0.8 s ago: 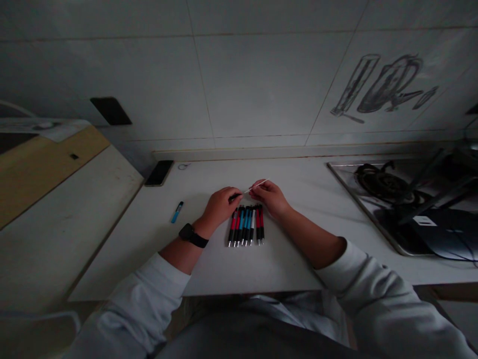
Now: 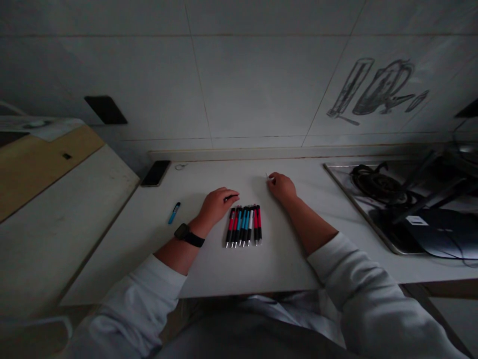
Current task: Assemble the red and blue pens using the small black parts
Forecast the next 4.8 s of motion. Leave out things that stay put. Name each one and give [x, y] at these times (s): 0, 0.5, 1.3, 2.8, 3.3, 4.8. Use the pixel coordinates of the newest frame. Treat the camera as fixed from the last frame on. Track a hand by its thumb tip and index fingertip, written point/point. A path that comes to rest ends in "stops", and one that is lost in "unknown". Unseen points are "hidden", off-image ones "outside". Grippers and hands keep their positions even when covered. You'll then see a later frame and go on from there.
black pen grip: [229, 197] [233, 195] [228, 187] [224, 184] [225, 184] [230, 188]
small black pen part: hidden [240, 194] [259, 180] [244, 180] stops
left hand: [238, 197]/[240, 196] [238, 198]/[239, 194] [231, 189]/[232, 186] [221, 183]/[222, 183] [222, 184]/[223, 183] [227, 188]/[228, 187]
right hand: [271, 182]/[270, 178] [241, 196]/[241, 196] [254, 181]/[252, 182] [235, 202]/[233, 203] [271, 167]/[268, 167] [265, 185]/[266, 185]

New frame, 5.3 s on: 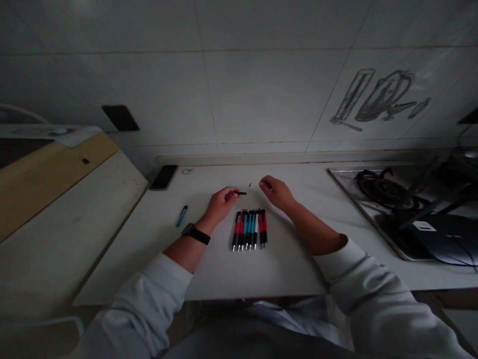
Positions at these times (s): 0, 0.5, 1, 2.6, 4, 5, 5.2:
black pen grip: [240, 193] [246, 197] [244, 196] [246, 203] [245, 202] [221, 185] [221, 185]
silver pen tip: hidden [240, 197] [238, 196] hidden [198, 186] stops
left hand: [237, 195]/[239, 191] [240, 197]/[240, 203] [238, 195]/[236, 204] unknown
right hand: [260, 185]/[260, 185] [252, 195]/[252, 204] [249, 198]/[249, 197] [246, 207]/[243, 205] [246, 199]/[245, 192] [266, 184]/[263, 181] [265, 195]/[262, 194]

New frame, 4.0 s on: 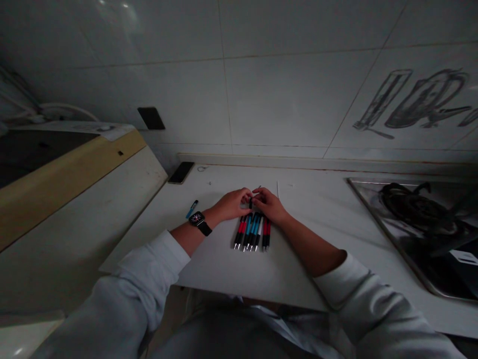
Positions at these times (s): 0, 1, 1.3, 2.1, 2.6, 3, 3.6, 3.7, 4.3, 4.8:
black pen grip: [250, 203] [231, 184] stops
red click pen: [268, 229] [268, 229] [268, 229] [270, 232] [260, 205] [251, 200] [248, 194] stops
left hand: [249, 211]/[252, 198] [232, 191]/[235, 182] [248, 200]/[249, 196] [249, 208]/[251, 206] [251, 207]/[255, 200] [246, 201]/[247, 199] [240, 195]/[241, 193] stops
right hand: [253, 201]/[253, 194] [275, 188]/[272, 184] [273, 199]/[270, 197] [267, 218]/[266, 214] [264, 212]/[261, 201] [260, 204]/[257, 198] [263, 197]/[260, 202] [263, 197]/[260, 201] [264, 197]/[259, 198] [262, 200]/[259, 205]

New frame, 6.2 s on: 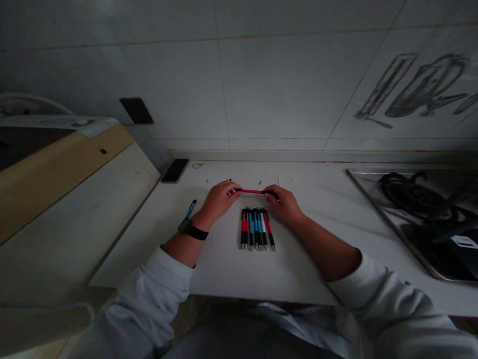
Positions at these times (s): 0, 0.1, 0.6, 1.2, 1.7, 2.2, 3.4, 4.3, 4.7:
red click pen: [250, 190] [250, 190] [250, 191] [249, 192] [248, 193] [245, 192] [206, 188] [195, 215] [193, 211]
left hand: [241, 193]/[242, 191] [240, 192]/[241, 191] [240, 191]/[240, 191] [240, 192]/[240, 192] [241, 193]/[241, 194] [237, 192]/[239, 190] [203, 181]/[202, 178] [200, 207]/[200, 204] [199, 201]/[199, 200]

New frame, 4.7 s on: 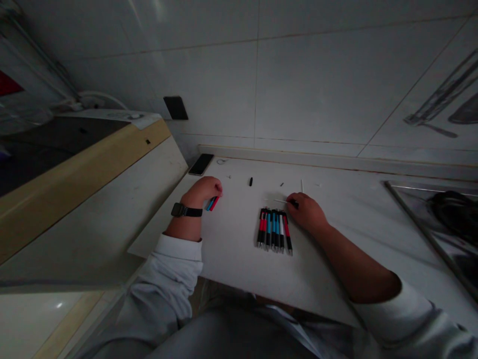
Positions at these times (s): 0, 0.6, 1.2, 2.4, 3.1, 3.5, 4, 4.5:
black pen grip: [294, 203] [297, 200] [287, 203] [269, 197] stops
white ink refill: [280, 200] [281, 196] hidden [295, 189] [306, 188] stops
left hand: [220, 195]/[221, 194] [241, 185]/[240, 185] [279, 200]/[277, 197] [274, 200]/[276, 198] [275, 200]/[276, 199] [274, 200]/[276, 200] [275, 200]/[276, 200] [274, 199]/[276, 196]
right hand: [290, 204]/[287, 203] [289, 199]/[288, 200] [287, 195]/[286, 196] [298, 188]/[299, 189] [311, 188]/[309, 185] [306, 190]/[303, 188] [307, 193]/[303, 190] [281, 196]/[279, 201]

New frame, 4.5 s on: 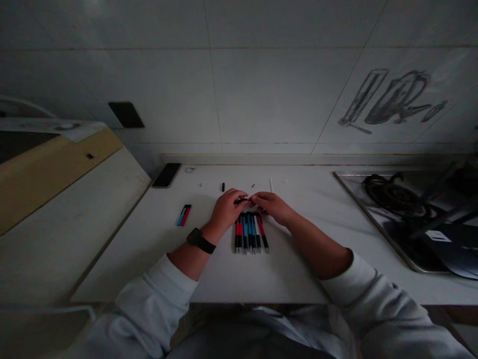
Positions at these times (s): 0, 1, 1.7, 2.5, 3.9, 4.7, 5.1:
black pen grip: [240, 200] [230, 192] [228, 192] [229, 193] [245, 198] stops
small black pen part: [249, 199] [260, 187] hidden hidden [254, 185] stops
left hand: [246, 202]/[248, 198] [237, 193]/[235, 190] [236, 192]/[234, 188] [236, 193]/[235, 189] [239, 195]/[236, 204] stops
right hand: [252, 197]/[251, 202] [263, 187]/[261, 188] [256, 188]/[255, 184] [255, 189]/[253, 186] [251, 197]/[252, 204] [250, 198]/[249, 203] [251, 199]/[250, 198]

